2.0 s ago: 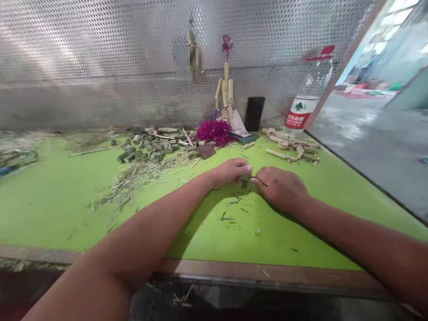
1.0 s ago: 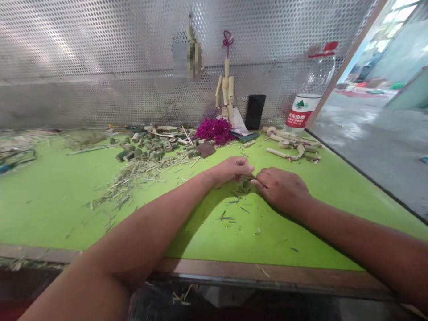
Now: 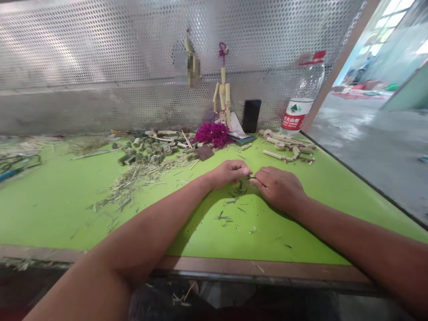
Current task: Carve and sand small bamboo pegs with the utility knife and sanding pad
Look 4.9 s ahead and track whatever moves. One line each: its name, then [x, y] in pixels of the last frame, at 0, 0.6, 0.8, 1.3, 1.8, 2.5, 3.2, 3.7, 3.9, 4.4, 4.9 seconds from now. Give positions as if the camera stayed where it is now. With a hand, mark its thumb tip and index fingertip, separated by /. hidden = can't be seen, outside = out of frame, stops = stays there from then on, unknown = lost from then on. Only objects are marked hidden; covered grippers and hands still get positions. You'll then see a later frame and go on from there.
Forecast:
yellow utility knife: [255, 178] [255, 180] [255, 179] [255, 180] [255, 179] [271, 184] [257, 178] [270, 183] [270, 183] [256, 176] [270, 183]
right hand: [252, 180]/[258, 183] [251, 185]/[257, 188] [252, 182]/[258, 184] [252, 182]/[259, 184] [252, 182]/[259, 184] [248, 187]/[257, 190] [252, 178]/[259, 182] [248, 184]/[256, 188] [248, 185]/[256, 188] [252, 177]/[258, 181] [248, 188]/[256, 190]

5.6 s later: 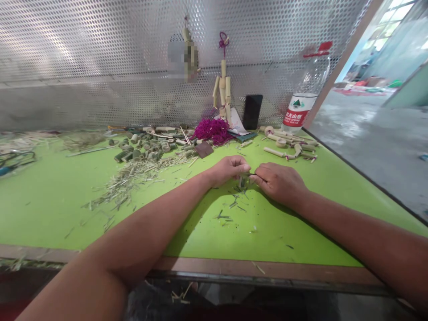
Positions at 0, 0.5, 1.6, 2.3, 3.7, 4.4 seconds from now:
yellow utility knife: [255, 176] [268, 180] [256, 177] [266, 180] [256, 176] [258, 175]
right hand: [251, 176]/[259, 181] [247, 187]/[254, 189] [251, 178]/[257, 180] [248, 184]/[255, 187] [251, 176]/[258, 180] [253, 175]/[261, 180]

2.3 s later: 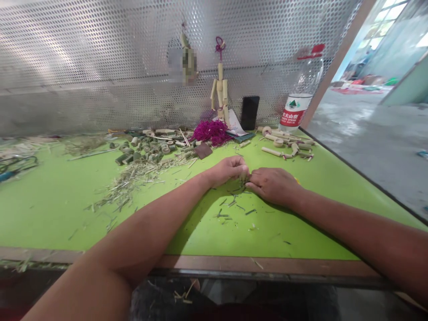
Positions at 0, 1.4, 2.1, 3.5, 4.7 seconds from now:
yellow utility knife: [263, 179] [254, 175] [256, 174] [269, 180] [255, 173]
right hand: [247, 183]/[253, 186] [249, 175]/[256, 179] [251, 175]/[259, 179] [248, 186]/[254, 188] [251, 174]/[257, 177]

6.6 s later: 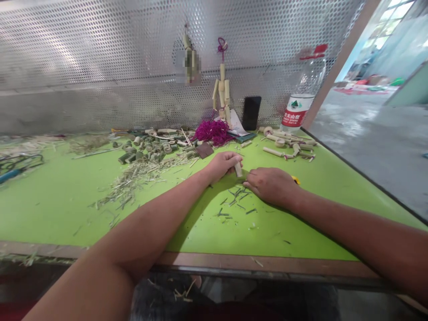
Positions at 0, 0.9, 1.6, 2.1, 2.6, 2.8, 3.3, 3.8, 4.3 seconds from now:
short bamboo piece: [238, 169] [243, 177] [243, 177] [243, 175] [243, 174] [243, 177] [244, 177] [243, 174] [242, 174]
yellow utility knife: [270, 179] [255, 172] [253, 173] [269, 179] [269, 179] [254, 175] [254, 174] [268, 179] [268, 179]
left hand: [243, 157]/[242, 162] [249, 166]/[249, 168] [249, 168]/[249, 169] [249, 167]/[249, 168] [249, 167]/[249, 168] [249, 167]/[249, 168] [250, 167]/[249, 168] [248, 163]/[249, 168] [248, 163]/[249, 170]
right hand: [245, 183]/[253, 185] [251, 174]/[257, 177] [249, 176]/[256, 178] [247, 180]/[255, 182] [249, 181]/[256, 184] [250, 177]/[256, 178] [250, 177]/[257, 179] [248, 181]/[254, 183] [248, 180]/[255, 182]

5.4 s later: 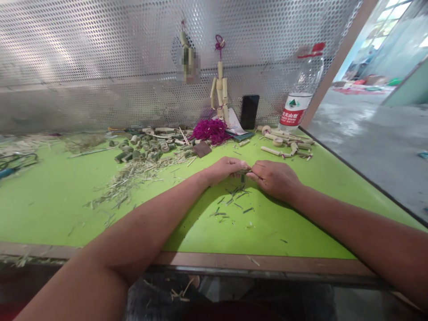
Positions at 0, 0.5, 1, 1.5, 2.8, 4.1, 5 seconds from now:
yellow utility knife: [253, 171] [254, 172] [254, 173] [253, 175] [253, 177] [265, 178] [255, 174]

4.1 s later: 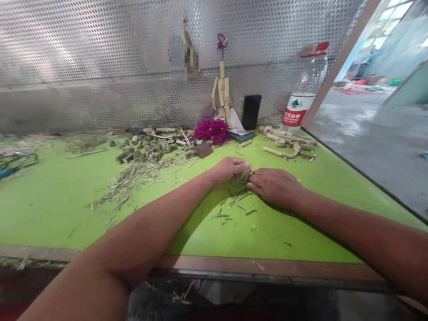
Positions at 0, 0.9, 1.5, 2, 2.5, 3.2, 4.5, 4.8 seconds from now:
yellow utility knife: [267, 178] [257, 175] [257, 173] [257, 172] [272, 179] [256, 172] [257, 176] [272, 178]
right hand: [248, 182]/[255, 185] [252, 176]/[260, 180] [253, 174]/[260, 178] [254, 174]/[261, 179] [251, 182]/[256, 184] [254, 173]/[261, 178] [250, 181]/[257, 184] [249, 182]/[256, 184]

